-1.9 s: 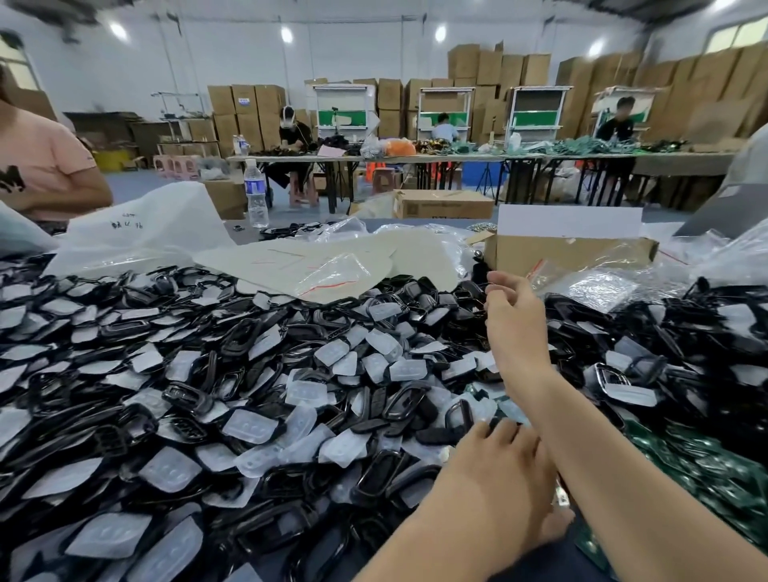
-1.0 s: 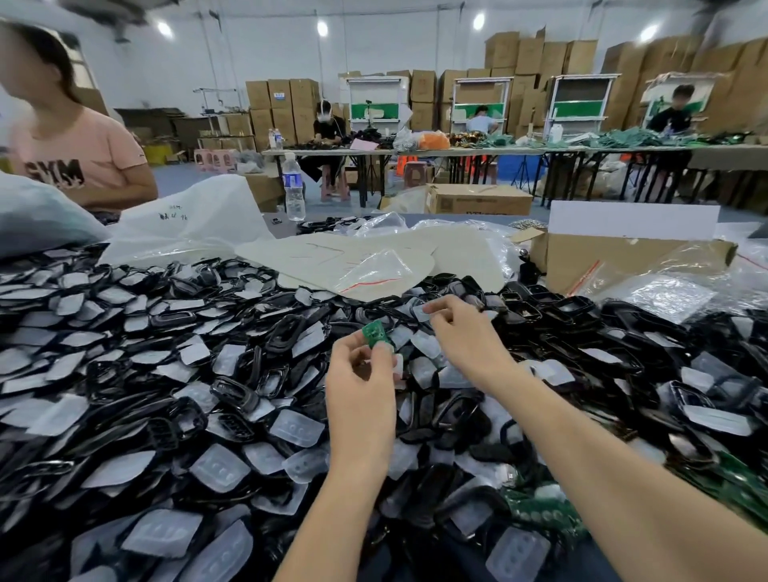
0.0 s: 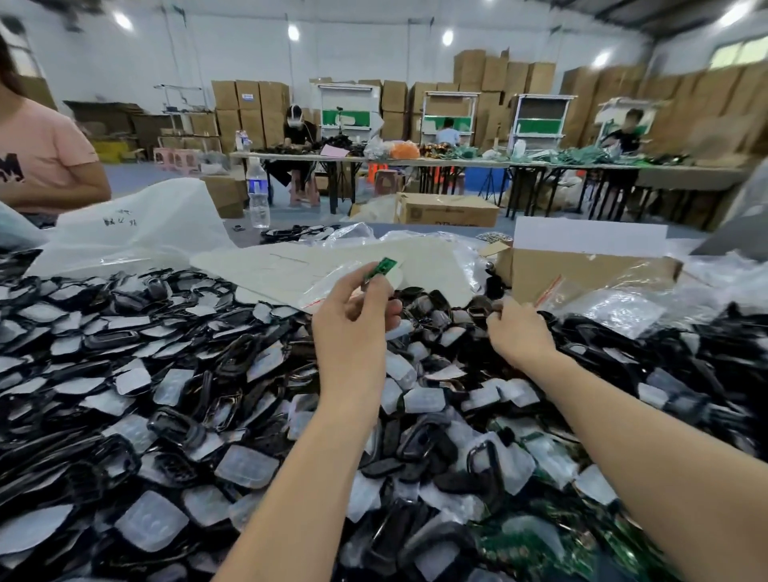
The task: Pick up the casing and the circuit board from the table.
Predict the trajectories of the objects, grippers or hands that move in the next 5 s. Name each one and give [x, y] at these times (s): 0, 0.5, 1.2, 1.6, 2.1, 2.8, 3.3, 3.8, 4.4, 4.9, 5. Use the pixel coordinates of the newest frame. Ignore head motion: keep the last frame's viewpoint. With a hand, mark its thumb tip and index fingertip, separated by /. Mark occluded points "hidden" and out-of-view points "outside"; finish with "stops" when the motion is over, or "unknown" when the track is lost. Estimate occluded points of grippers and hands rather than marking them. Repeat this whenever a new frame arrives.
green circuit board: [383, 269] [416, 315] [445, 400] [443, 404] [442, 406] [442, 406] [444, 404] [451, 401] outside outside outside
black key fob casing half: hidden [494, 323] [463, 403] [449, 397] [447, 401] [448, 402] [445, 401] [453, 399] outside outside outside
left hand: [379, 279]/[382, 266] [398, 319]/[411, 302] [434, 396]/[435, 379] [430, 400]/[432, 389] [430, 400]/[428, 386] [433, 402]/[429, 389] [436, 399]/[420, 380] [446, 399]/[443, 394] outside outside/[445, 577] [394, 553]/[381, 552]
right hand: [496, 314]/[498, 312] [502, 330]/[504, 321] [466, 414]/[465, 385] [458, 415]/[456, 384] [456, 418]/[457, 387] [452, 418]/[456, 389] [455, 418]/[458, 392] [461, 409]/[460, 388] [494, 390]/[469, 385] [388, 384]/[365, 377] [363, 372]/[339, 369]

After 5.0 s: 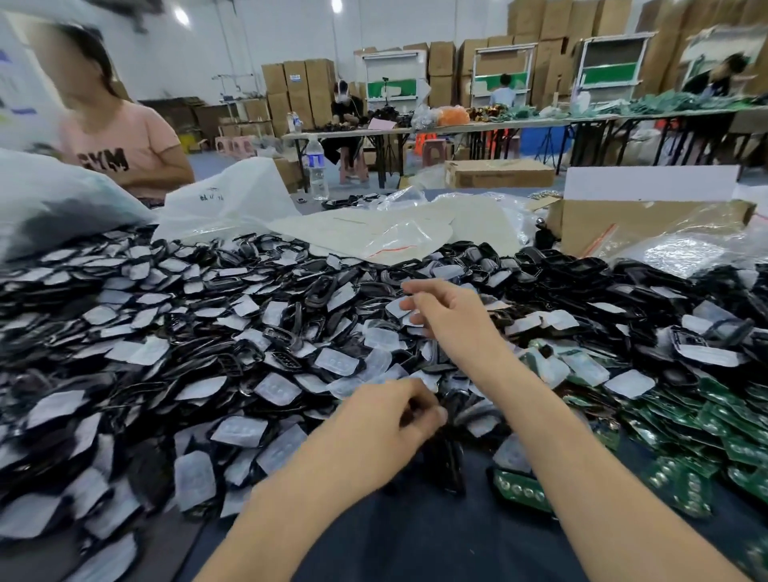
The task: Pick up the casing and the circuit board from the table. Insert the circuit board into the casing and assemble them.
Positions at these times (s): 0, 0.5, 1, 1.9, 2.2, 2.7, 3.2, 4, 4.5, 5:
black casing half with translucent button pad: hidden hidden hidden hidden hidden [422, 301] [499, 334] [506, 330] [515, 343] [525, 340]
left hand: [446, 408]/[436, 410] [229, 311]/[235, 317] [195, 291]/[201, 296] [209, 304]/[207, 299] [236, 280]/[232, 275] [413, 325]/[414, 320] [485, 324]/[488, 323] [500, 327]/[500, 326] [508, 335]/[514, 329] [506, 342]/[518, 325]
right hand: [419, 291]/[401, 285] [283, 285]/[270, 282] [262, 280]/[272, 296] [269, 265]/[266, 265] [289, 248]/[283, 260] [433, 312]/[425, 299] [514, 332]/[508, 315] [511, 326]/[490, 320] [502, 335]/[498, 334] [515, 326]/[503, 327]

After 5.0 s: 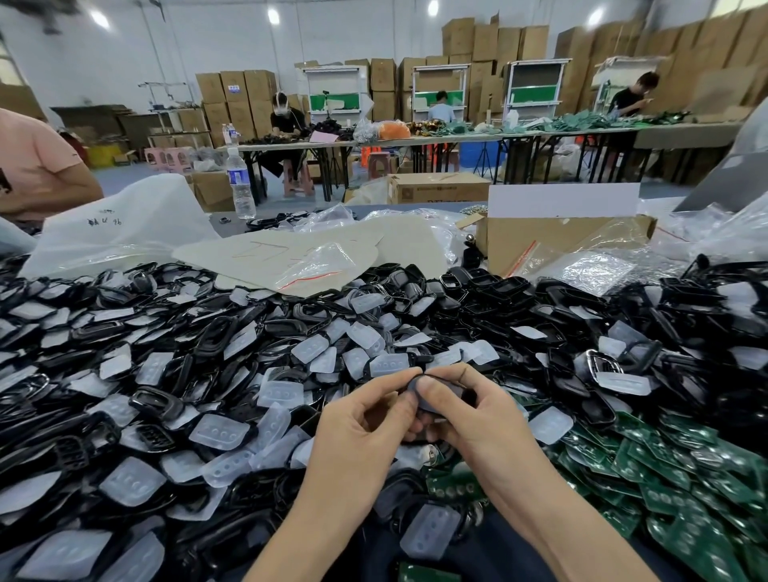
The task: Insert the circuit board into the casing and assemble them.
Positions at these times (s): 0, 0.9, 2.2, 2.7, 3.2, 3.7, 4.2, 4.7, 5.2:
black casing half with translucent button pad: [434, 394] [453, 404] [407, 386] [408, 390] [409, 391] [416, 397] [419, 397] [421, 395] [422, 390]
left hand: [414, 396]/[426, 376] [416, 415]/[438, 387] [380, 380]/[389, 382] [386, 385]/[398, 383] [390, 384]/[402, 387] [398, 395]/[408, 389] [401, 389]/[424, 380] [399, 392]/[408, 406] [403, 386]/[399, 383]
right hand: [419, 381]/[413, 377] [430, 375]/[438, 383] [418, 383]/[401, 367] [417, 383]/[405, 372] [419, 382]/[405, 376] [425, 390]/[419, 391] [427, 391]/[417, 394] [434, 389]/[421, 389] [433, 382]/[424, 385]

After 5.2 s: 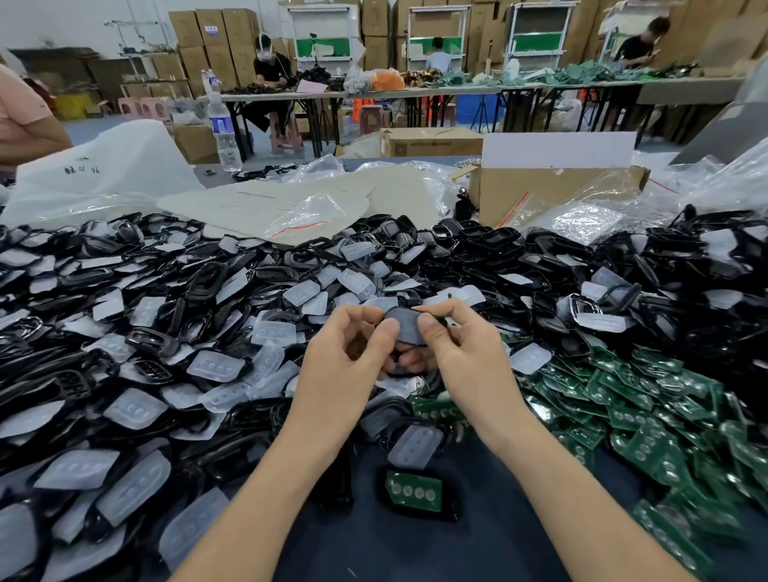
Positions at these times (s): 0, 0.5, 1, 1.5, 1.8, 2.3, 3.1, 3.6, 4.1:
green circuit board: [414, 492] [414, 492] [411, 488] [403, 318] [424, 309] [414, 324] [425, 320] [407, 333] [407, 332]
black key fob casing half: [419, 494] [419, 494] [418, 488] [405, 319] [426, 309] [417, 323] [427, 320] [410, 333] [410, 332]
black casing half with translucent button pad: [409, 326] [368, 316] [340, 322] [336, 313] [348, 316] [360, 317] [375, 312] [358, 313] [356, 308]
left hand: [391, 322]/[388, 319] [356, 308]/[353, 300] [331, 312]/[323, 299] [337, 315]/[327, 285] [355, 322]/[341, 284] [363, 324]/[353, 278] [366, 318]/[371, 309] [340, 306]/[355, 294] [362, 319]/[380, 318]
right hand: [420, 319]/[412, 321] [433, 318]/[421, 320] [388, 509]/[407, 474] [380, 328]/[374, 306] [405, 301]/[392, 303] [396, 310]/[383, 309] [389, 308]/[385, 312] [371, 325]/[366, 332] [369, 322]/[364, 329]

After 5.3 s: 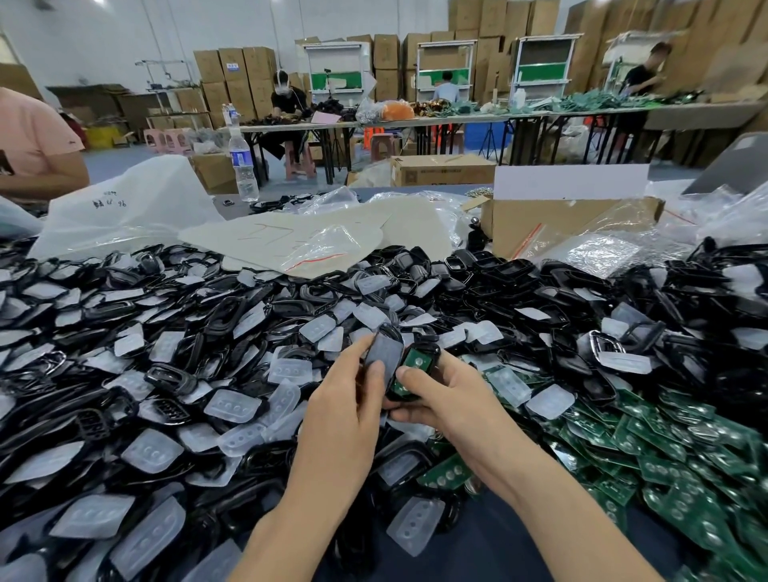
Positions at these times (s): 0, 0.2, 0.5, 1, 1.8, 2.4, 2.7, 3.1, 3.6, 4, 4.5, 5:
black casing half with translucent button pad: [384, 353] [386, 353] [380, 352] [385, 355] [387, 356] [387, 357] [388, 358] [386, 358] [400, 365] [402, 366] [402, 362] [408, 359]
left hand: [379, 363]/[375, 331] [386, 367]/[380, 334] [384, 366]/[375, 336] [389, 373]/[383, 335] [395, 375]/[387, 335] [397, 373]/[388, 335] [396, 375]/[390, 335] [387, 370]/[385, 330] [398, 379]/[411, 330] [407, 385]/[417, 332] [403, 378]/[401, 353] [409, 374]/[403, 356]
right hand: [394, 369]/[386, 361] [396, 366]/[388, 359] [399, 364]/[384, 353] [397, 367]/[383, 363] [398, 368]/[383, 362] [399, 371]/[384, 368] [399, 372]/[385, 373] [403, 360]/[382, 371] [399, 352]/[388, 367] [402, 348]/[389, 369] [418, 341]/[389, 360] [417, 340]/[391, 359]

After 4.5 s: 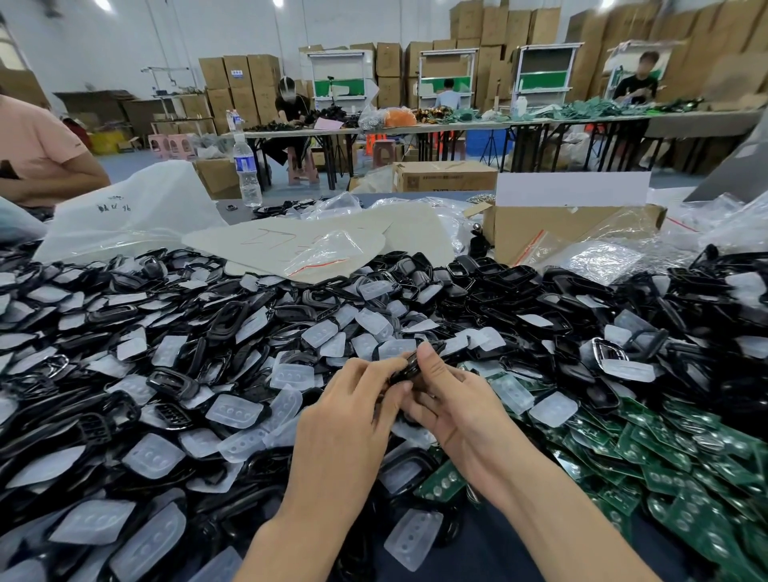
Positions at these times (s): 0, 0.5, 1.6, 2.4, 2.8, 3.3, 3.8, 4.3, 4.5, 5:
black key fob casing half: [407, 373] [413, 370] [415, 367] [422, 358] [411, 359] [396, 359] [402, 357] [404, 359] [406, 362] [400, 357]
black casing half with translucent button pad: [404, 368] [410, 366] [413, 362] [419, 352] [412, 365] [398, 366] [404, 364] [406, 365] [407, 368] [400, 364]
left hand: [405, 384]/[404, 359] [412, 381]/[405, 362] [412, 379]/[402, 371] [395, 362]/[403, 357] [387, 369]/[397, 356] [367, 371]/[386, 357] [402, 375]/[401, 344] [383, 376]/[393, 356] [378, 376]/[392, 359] [387, 359]/[396, 345]
right hand: [421, 347]/[392, 366] [420, 346]/[394, 365] [419, 347]/[391, 366] [417, 343]/[396, 343] [412, 367]/[397, 349] [422, 340]/[379, 339] [423, 342]/[387, 344] [427, 349]/[386, 340] [425, 358]/[392, 344] [411, 350]/[382, 349]

